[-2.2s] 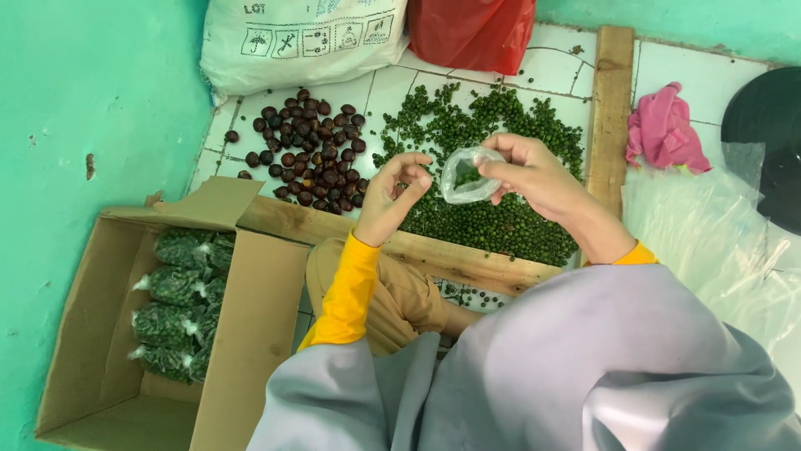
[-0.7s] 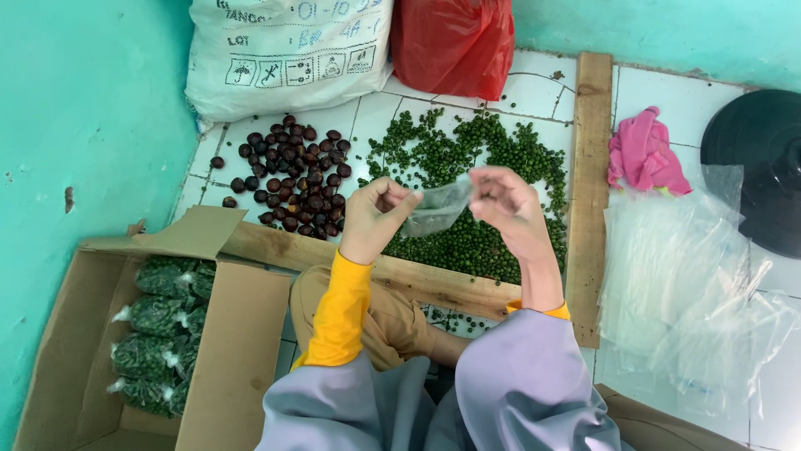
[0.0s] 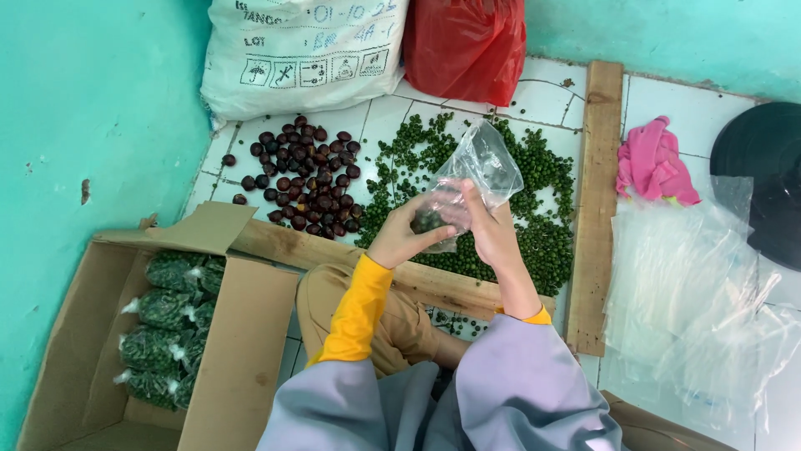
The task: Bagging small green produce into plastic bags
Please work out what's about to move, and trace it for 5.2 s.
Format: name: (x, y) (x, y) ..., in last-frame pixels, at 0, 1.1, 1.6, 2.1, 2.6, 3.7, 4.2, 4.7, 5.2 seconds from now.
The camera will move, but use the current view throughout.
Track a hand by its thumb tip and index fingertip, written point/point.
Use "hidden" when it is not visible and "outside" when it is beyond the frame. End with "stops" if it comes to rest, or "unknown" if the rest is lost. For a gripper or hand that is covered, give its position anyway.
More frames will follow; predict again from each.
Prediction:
clear plastic bag filled with green produce: (458, 200) (474, 232) (467, 259) (467, 253) (453, 240) (448, 241) (451, 231) (435, 235) (443, 230)
left hand: (465, 230)/(451, 192) (479, 243)/(472, 253) (483, 265)/(461, 262) (468, 236)/(475, 240) (461, 214)/(466, 205) (441, 222)/(445, 228) (444, 222)/(448, 216) (439, 212)/(422, 220) (444, 232)/(439, 218)
right hand: (466, 175)/(451, 176) (463, 190)/(475, 195) (515, 158)/(523, 188) (534, 173)/(512, 201) (469, 214)/(457, 181) (447, 235)/(443, 212) (464, 219)/(462, 214) (452, 220)/(442, 215) (449, 223)/(458, 216)

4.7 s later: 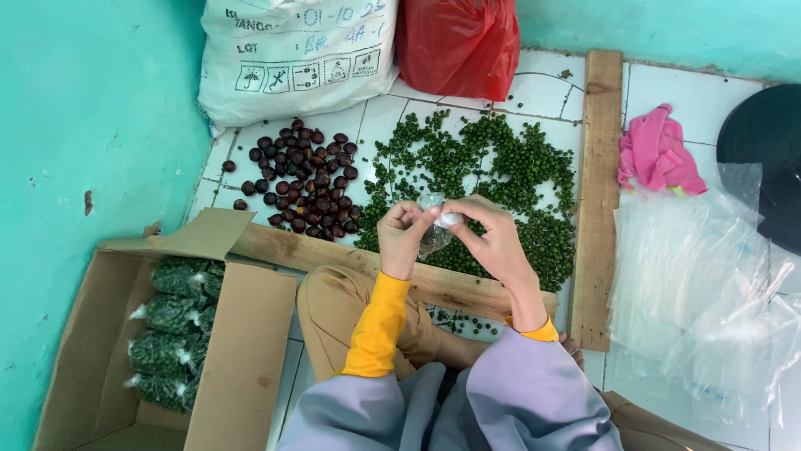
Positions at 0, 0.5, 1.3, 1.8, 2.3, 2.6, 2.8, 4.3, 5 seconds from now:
clear plastic bag filled with green produce: (436, 231) (443, 226) (437, 233) (438, 239) (441, 246) (438, 245) (429, 245) (393, 203) (399, 201)
left hand: (440, 208)/(423, 217) (444, 228)/(438, 214) (440, 217)/(439, 213) (427, 221)/(443, 218) (444, 218)/(442, 200) (453, 226)/(449, 201) (428, 211)/(429, 195) (398, 211)/(374, 233) (400, 223)/(397, 228)
right hand: (450, 215)/(440, 210) (448, 218)/(456, 211) (448, 211)/(445, 201) (452, 208)/(442, 203) (454, 215)/(451, 212) (460, 208)/(459, 202) (447, 227)/(458, 181) (397, 179)/(385, 186) (412, 226)/(405, 222)

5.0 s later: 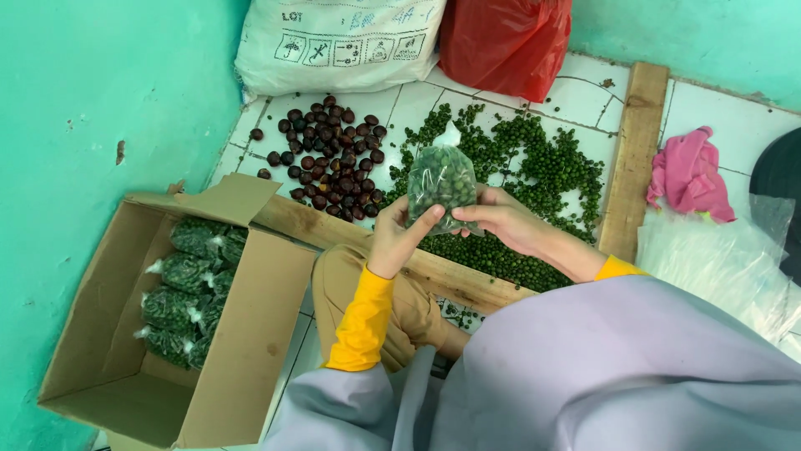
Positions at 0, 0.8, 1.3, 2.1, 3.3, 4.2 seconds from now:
clear plastic bag filled with green produce: (442, 184) (421, 208) (431, 235) (420, 233) (278, 286) (211, 347)
left hand: (441, 207)/(435, 212) (419, 196)/(402, 225) (422, 222)/(417, 201) (417, 219)/(405, 233) (299, 310)/(277, 284) (203, 349)/(206, 364)
right hand: (453, 212)/(444, 207) (425, 228)/(417, 214) (429, 224)/(417, 211) (422, 207)/(409, 213) (301, 298)/(295, 294) (220, 363)/(240, 343)

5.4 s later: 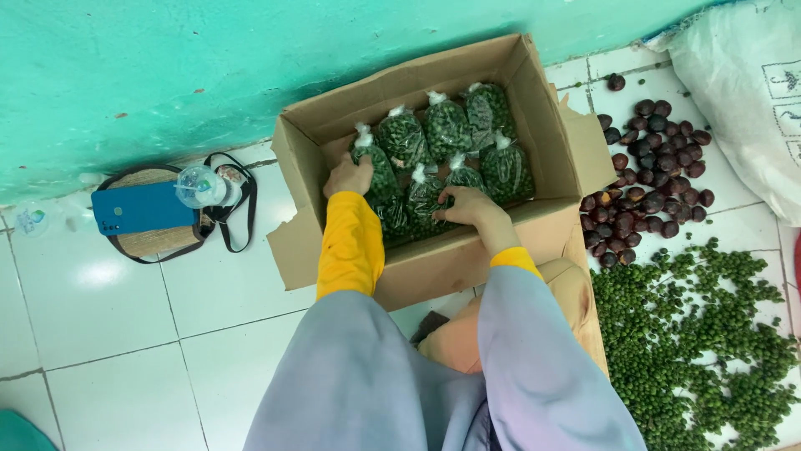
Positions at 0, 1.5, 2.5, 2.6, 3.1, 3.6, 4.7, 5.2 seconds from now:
left hand: (364, 157)/(346, 156) (420, 195)/(413, 186) (431, 179)/(413, 180) (434, 176)/(415, 175) (431, 176)/(419, 166) (470, 196)/(460, 151) outside outside
right hand: (431, 218)/(440, 207) (473, 183)/(481, 159) (478, 180)/(480, 168) (479, 181)/(484, 166) (470, 183)/(485, 166) (478, 198)/(491, 163) outside outside

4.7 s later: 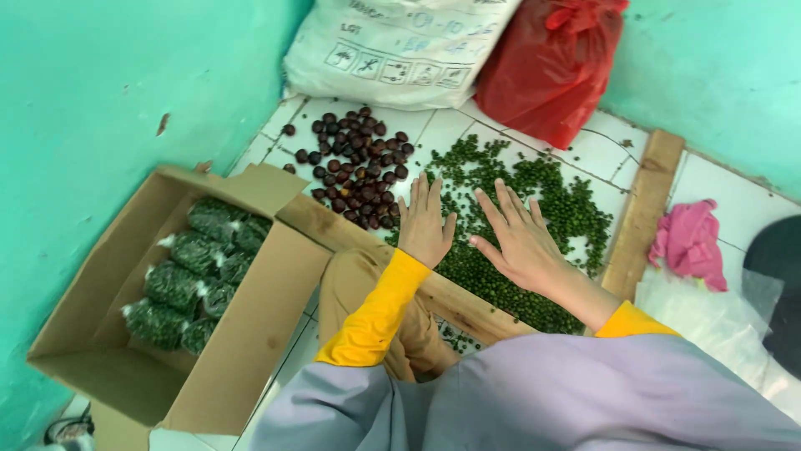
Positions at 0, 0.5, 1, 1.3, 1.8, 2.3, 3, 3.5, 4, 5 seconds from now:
empty clear plastic bag: hidden hidden hidden hidden (634, 359) (642, 370) (620, 279) (536, 277) (506, 273) (512, 261)
left hand: (453, 212)/(438, 178) (576, 260)/(577, 227) (636, 329)/(644, 303) (639, 362)/(648, 340) (631, 364)/(631, 352) (659, 342)/(665, 341) (585, 256)/(593, 250) (535, 273)/(532, 272) (492, 274)/(493, 271) (501, 297)/(499, 295)
right hand: (469, 238)/(476, 193) (598, 279)/(618, 249) (668, 339)/(691, 323) (670, 366)/(695, 348) (655, 372)/(664, 366) (683, 345)/(703, 337) (666, 289)/(655, 279) (538, 277)/(532, 273) (537, 274)/(533, 270) (518, 291)/(520, 309)

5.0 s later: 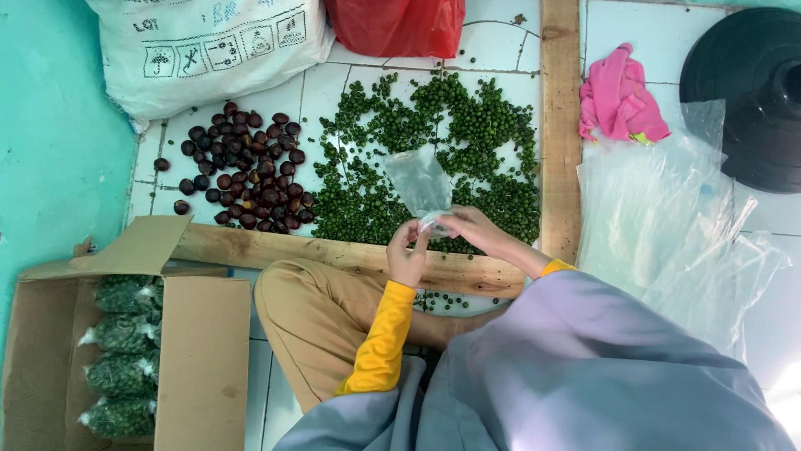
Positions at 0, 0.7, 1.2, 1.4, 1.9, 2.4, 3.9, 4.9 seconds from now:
empty clear plastic bag: (421, 188) (383, 214) (362, 209) (370, 204) (373, 201) (395, 190) (409, 195) (384, 191)
handful of small green produce: hidden hidden (458, 196) (456, 198) (453, 172) (449, 177) (449, 198) (464, 191)
left hand: (427, 227)/(425, 227) (390, 219)/(386, 224) (365, 203)/(358, 214) (374, 199)/(370, 210) (375, 194)/(375, 204) (418, 179)/(417, 188) (439, 188)/(437, 197) (375, 183)/(384, 192)
right hand: (435, 216)/(445, 233) (437, 193)/(436, 196) (456, 217)/(437, 188) (455, 208)/(444, 187) (454, 170)/(448, 166) (453, 180)/(439, 172) (451, 190)/(444, 189) (457, 181)/(458, 189)

